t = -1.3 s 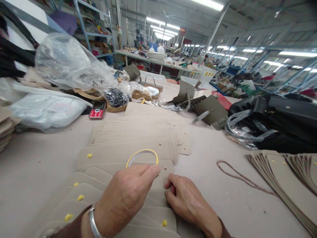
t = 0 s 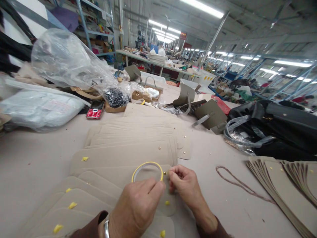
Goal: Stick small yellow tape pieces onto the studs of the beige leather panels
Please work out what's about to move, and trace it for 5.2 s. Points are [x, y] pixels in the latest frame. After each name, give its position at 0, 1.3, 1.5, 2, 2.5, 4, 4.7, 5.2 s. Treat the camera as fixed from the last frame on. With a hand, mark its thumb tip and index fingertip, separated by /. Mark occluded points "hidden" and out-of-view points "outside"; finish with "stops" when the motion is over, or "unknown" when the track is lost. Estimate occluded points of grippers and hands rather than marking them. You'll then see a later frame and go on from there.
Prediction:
yellow tape roll: [148, 175] [137, 177] [136, 174] [137, 169] [142, 177] [141, 173] [140, 166] [138, 167]
left hand: [155, 187]/[158, 197] [144, 190]/[151, 193] [143, 185]/[150, 191] [150, 179]/[158, 164] [146, 193]/[158, 190] [149, 185]/[153, 191] [149, 180]/[152, 183] [147, 179]/[152, 184]
right hand: [167, 173]/[167, 178] [165, 173]/[164, 178] [167, 180]/[165, 186] [170, 180]/[166, 181] [166, 182]/[162, 184] [165, 186]/[158, 190] [164, 171]/[162, 174] [165, 170]/[165, 167]

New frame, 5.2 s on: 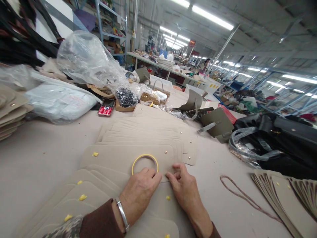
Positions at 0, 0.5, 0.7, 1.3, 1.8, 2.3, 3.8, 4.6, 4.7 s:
yellow tape roll: [145, 167] [146, 169] [146, 172] [150, 170] [151, 172] [154, 172] [146, 171] [153, 173] [153, 172]
left hand: [153, 180]/[157, 185] [152, 182]/[157, 186] [155, 184]/[157, 190] [162, 185]/[169, 169] [161, 185]/[163, 187] [163, 186]/[165, 193] [151, 185]/[157, 190] [164, 185]/[171, 172] [163, 184]/[169, 176]
right hand: [170, 173]/[170, 170] [168, 174]/[165, 176] [169, 178]/[166, 181] [170, 184]/[165, 179] [170, 185]/[165, 188] [171, 175]/[171, 180] [171, 177]/[168, 180] [170, 184]/[164, 185] [170, 184]/[164, 187]

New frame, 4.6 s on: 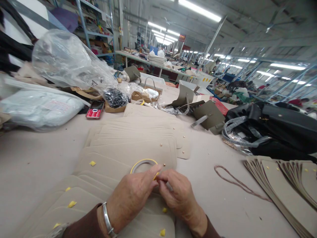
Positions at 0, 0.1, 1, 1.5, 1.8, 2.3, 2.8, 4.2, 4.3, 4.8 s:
left hand: [156, 182]/[162, 169] [155, 181]/[161, 173] [155, 181]/[156, 183] [155, 183]/[155, 185] [154, 183]/[155, 186] [151, 182]/[155, 185] [155, 181]/[164, 173] [151, 184]/[155, 186] stops
right hand: [162, 180]/[156, 183] [162, 181]/[157, 184] [167, 165]/[166, 169] [166, 166]/[165, 164] [168, 170]/[167, 173] [166, 169]/[162, 170] [167, 181]/[162, 184] [164, 165]/[163, 169] [164, 165]/[162, 168] [167, 167]/[165, 169]

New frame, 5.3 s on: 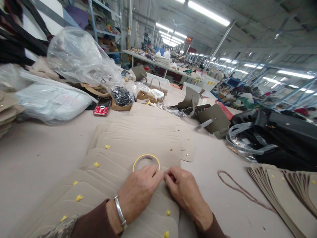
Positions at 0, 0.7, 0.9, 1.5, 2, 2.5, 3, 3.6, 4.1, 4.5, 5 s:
yellow tape roll: [146, 167] [152, 167] [149, 166] [151, 163] [150, 163] [150, 164] [150, 168] [153, 167] [153, 165] [151, 164] [150, 165]
left hand: [155, 180]/[158, 184] [162, 179]/[166, 174] [159, 177]/[162, 182] [159, 179]/[159, 182] [159, 180]/[159, 182] [158, 179]/[159, 182] [158, 182]/[160, 188] [164, 180]/[169, 168] [164, 180]/[166, 186] [158, 179]/[160, 182] [155, 179]/[159, 182]
right hand: [168, 175]/[167, 181] [169, 178]/[163, 182] [170, 179]/[165, 182] [174, 168]/[172, 172] [173, 168]/[173, 166] [173, 169]/[170, 171] [173, 187]/[172, 194] [170, 179]/[165, 182] [170, 172]/[168, 176] [173, 160]/[172, 163] [173, 160]/[174, 158]

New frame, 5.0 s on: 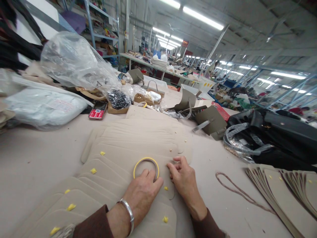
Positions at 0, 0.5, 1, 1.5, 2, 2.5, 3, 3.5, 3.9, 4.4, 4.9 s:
yellow tape roll: [146, 169] [147, 170] [148, 169] [149, 169] [147, 169] [147, 169] [145, 163] [149, 165] [152, 169] [148, 167] [147, 165]
left hand: [152, 184]/[156, 187] [152, 185]/[156, 189] [159, 181]/[165, 165] [159, 182]/[161, 186] [155, 186]/[156, 189] [155, 187]/[156, 189] [153, 177]/[155, 179] [158, 178]/[163, 177] [161, 182]/[166, 169] [158, 179]/[159, 186] [155, 181]/[157, 183]
right hand: [170, 164]/[171, 161] [168, 164]/[166, 167] [169, 180]/[164, 176] [169, 184]/[163, 187] [177, 171]/[176, 176] [172, 173]/[171, 175] [173, 174]/[170, 177] [171, 178]/[172, 188] [168, 180]/[162, 180] [166, 176]/[164, 180] [171, 165]/[170, 169]

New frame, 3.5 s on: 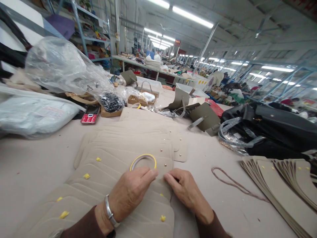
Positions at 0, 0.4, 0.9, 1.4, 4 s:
left hand: [152, 178]/[157, 176] [155, 181]/[160, 168] [153, 179]/[154, 186] [151, 181]/[153, 183] unknown
right hand: [167, 177]/[168, 186] [162, 179]/[157, 180] [160, 175]/[159, 180] [166, 164]/[166, 168] [166, 165]/[164, 167]

